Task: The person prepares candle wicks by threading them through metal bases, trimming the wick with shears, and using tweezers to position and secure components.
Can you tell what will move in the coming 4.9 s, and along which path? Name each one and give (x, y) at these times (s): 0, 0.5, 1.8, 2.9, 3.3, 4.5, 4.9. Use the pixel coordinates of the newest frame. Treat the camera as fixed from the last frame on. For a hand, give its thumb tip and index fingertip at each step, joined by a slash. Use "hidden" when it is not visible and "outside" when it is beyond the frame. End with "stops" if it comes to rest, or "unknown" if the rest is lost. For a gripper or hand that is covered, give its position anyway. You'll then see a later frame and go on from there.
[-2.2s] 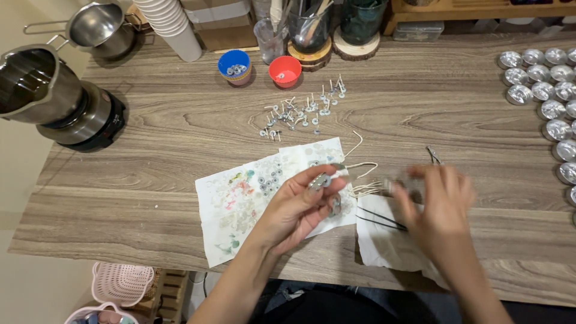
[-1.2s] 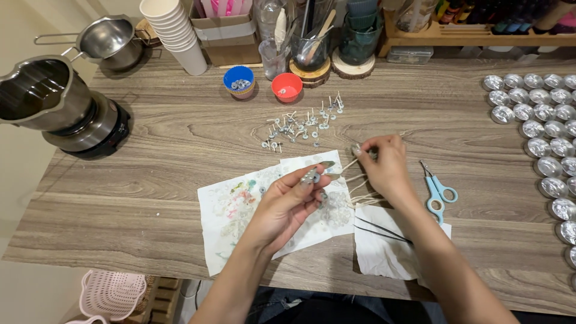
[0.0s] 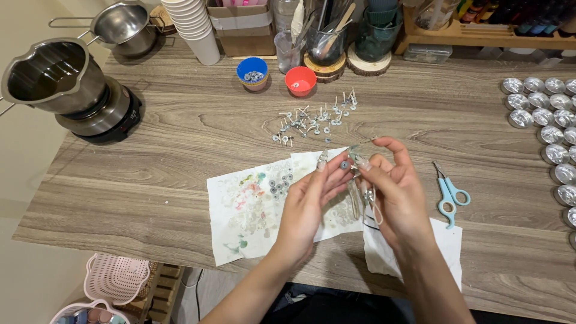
light blue shears: (448, 193) (448, 193) (448, 193) (461, 181) (465, 179) (387, 201) (407, 203)
long white wick string: (362, 198) (359, 196) (369, 194) (371, 192) (368, 191) (379, 179) (383, 189)
small metal wick base: (344, 165) (349, 167) (350, 161) (351, 161) (350, 157) (356, 160) (296, 137)
left hand: (321, 165)/(343, 157) (336, 176)/(348, 160) (359, 195)/(359, 160) (345, 191)/(357, 161) (347, 189)/(355, 159) (349, 200)/(360, 164) (297, 148)/(294, 140)
right hand: (364, 167)/(374, 142) (359, 168)/(374, 143) (449, 198)/(482, 181) (436, 194)/(470, 181) (446, 184)/(451, 174) (373, 216)/(348, 206) (387, 224)/(365, 205)

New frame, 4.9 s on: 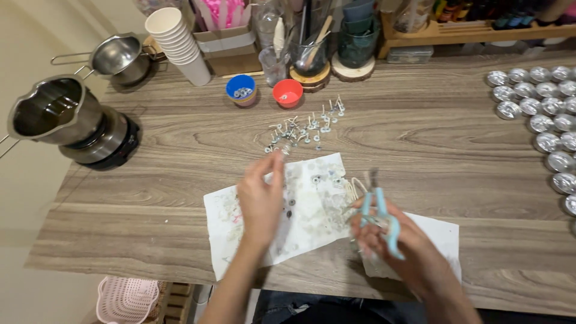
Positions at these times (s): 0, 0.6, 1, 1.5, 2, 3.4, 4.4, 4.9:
light blue shears: (378, 209) (439, 174) (441, 176) (438, 176) (436, 172) (436, 172) (436, 172) (450, 163)
long white wick string: (355, 191) (355, 191) (355, 191) (355, 191) (367, 193) (358, 206) (359, 199) (355, 196)
left hand: (282, 160)/(279, 153) (312, 180)/(299, 165) (308, 179)/(304, 168) (308, 181)/(302, 165) (305, 181)/(301, 170) (330, 185)/(347, 184) (338, 191)/(344, 186) (327, 183)/(336, 178)
right hand: (375, 228)/(354, 210) (439, 187)/(457, 160) (441, 191)/(457, 167) (442, 192)/(451, 169) (387, 204)/(397, 199) (352, 196)/(354, 201) (429, 185)/(446, 173) (438, 186)/(463, 166)

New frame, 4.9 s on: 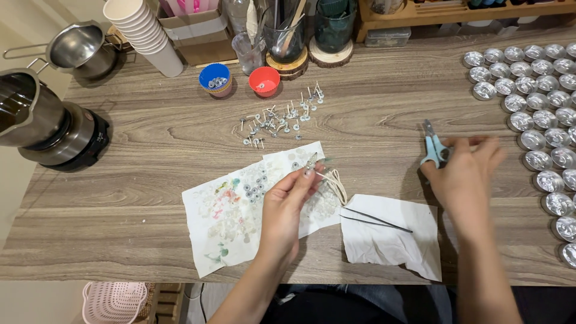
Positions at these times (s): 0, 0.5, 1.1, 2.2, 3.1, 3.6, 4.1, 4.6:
light blue shears: (434, 147) (398, 189) (332, 206) (425, 165) (411, 164) stops
long white wick string: (336, 185) (332, 184) (337, 185) (310, 185) (310, 185) (317, 180) (327, 176) (329, 179)
small metal wick base: hidden hidden hidden hidden (255, 152) (264, 162) (290, 173) (298, 172)
left hand: (309, 173)/(319, 168) (302, 171)/(311, 163) (310, 173)/(322, 166) (278, 156)/(269, 145) (248, 154)/(260, 154) (257, 159)/(259, 176) (283, 168)/(288, 186) (292, 171)/(297, 188)
right hand: (422, 171)/(447, 149) (402, 202)/(391, 178) (341, 216)/(311, 218) (421, 189)/(442, 160) (307, 210)/(317, 183) (319, 183)/(319, 180) (315, 175)/(319, 171) (315, 176)/(321, 172)

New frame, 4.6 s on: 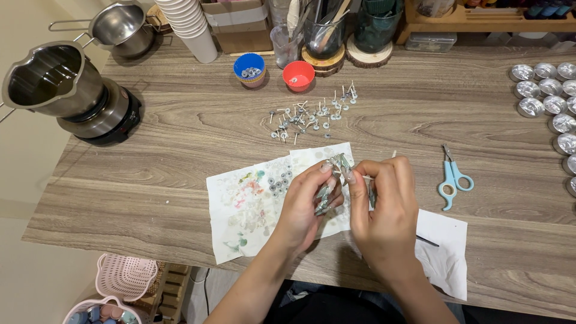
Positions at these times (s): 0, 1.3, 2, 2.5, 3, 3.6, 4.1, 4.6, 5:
light blue shears: (452, 176) (452, 176) (454, 174) (392, 226) (374, 215) (405, 218) (475, 177) (475, 186) (482, 189)
long white wick string: (367, 180) (357, 184) (371, 178) (362, 178) (366, 175) (339, 197) stops
small metal wick base: (333, 169) (350, 169) (361, 183) (348, 174) (354, 175) (289, 132) hidden hidden hidden
left hand: (326, 168)/(330, 185) (347, 175)/(348, 188) (360, 188)/(357, 185) (346, 177)/(347, 182) (351, 178)/(349, 183) (295, 135)/(290, 130) (282, 136)/(281, 121) (275, 139)/(265, 110) (321, 218)/(306, 206)
right hand: (353, 176)/(361, 172) (363, 178)/(372, 161) (452, 194)/(484, 165) (399, 231)/(379, 229) (376, 223)/(359, 219) (412, 235)/(393, 205) (463, 194)/(487, 177) (466, 204)/(494, 172) (475, 201)/(505, 174)

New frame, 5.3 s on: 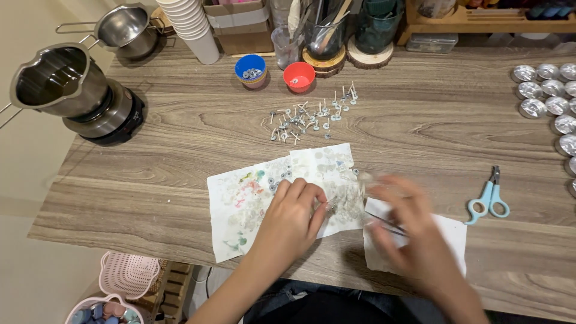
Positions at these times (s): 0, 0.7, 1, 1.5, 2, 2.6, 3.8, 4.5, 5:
light blue shears: (491, 195) (491, 195) (491, 195) (491, 195) (491, 195) (491, 195) (487, 193) (410, 228) (404, 221)
long white wick string: (347, 200) (372, 219) (432, 218) (428, 209) (389, 189) (373, 201) (393, 190) (388, 189) (386, 185)
small metal wick base: (356, 171) (356, 171) (360, 173) (367, 178) (374, 183) (370, 183) (378, 182) (374, 175) (375, 178)
left hand: (323, 209)/(320, 202) (373, 213)/(353, 202) (354, 171)/(340, 166) (360, 165)/(353, 163) (365, 175)/(369, 193) (370, 184)/(371, 199) (381, 185)/(376, 195) (376, 180)/(374, 190) (375, 181)/(370, 191)
right hand: (371, 220)/(373, 186) (375, 228)/(379, 208) (428, 203)/(426, 199) (439, 200)/(444, 198) (395, 190)/(393, 189) (383, 189)/(384, 187) (479, 209)/(520, 184) (417, 238)/(378, 235) (421, 225)/(377, 221)

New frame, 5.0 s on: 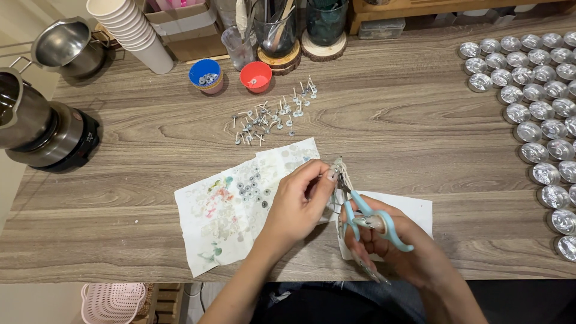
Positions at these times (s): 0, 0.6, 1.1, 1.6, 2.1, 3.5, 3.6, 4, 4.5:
light blue shears: (362, 212) (381, 208) (445, 175) (442, 175) (430, 172) (412, 176) stops
long white wick string: (344, 178) (328, 192) (328, 192) (328, 192) (332, 189) (323, 185) (323, 186) (325, 188) (316, 193)
small metal wick base: (334, 172) (253, 120) hidden hidden hidden hidden hidden hidden hidden
left hand: (333, 175)/(331, 186) (262, 124)/(257, 120) (221, 147)/(209, 132) (301, 201)/(296, 194) (317, 193)/(317, 187) (240, 200)/(226, 196) (240, 200)/(227, 194) (233, 199)/(220, 185) (259, 205)/(249, 187)
right hand: (380, 212)/(342, 215) (382, 224)/(366, 194) (451, 191)/(463, 164) (435, 192)/(458, 163) (424, 194)/(439, 174) (279, 184)/(289, 186) (280, 183)/(289, 185) (280, 183)/(290, 186) (284, 202)/(283, 180)

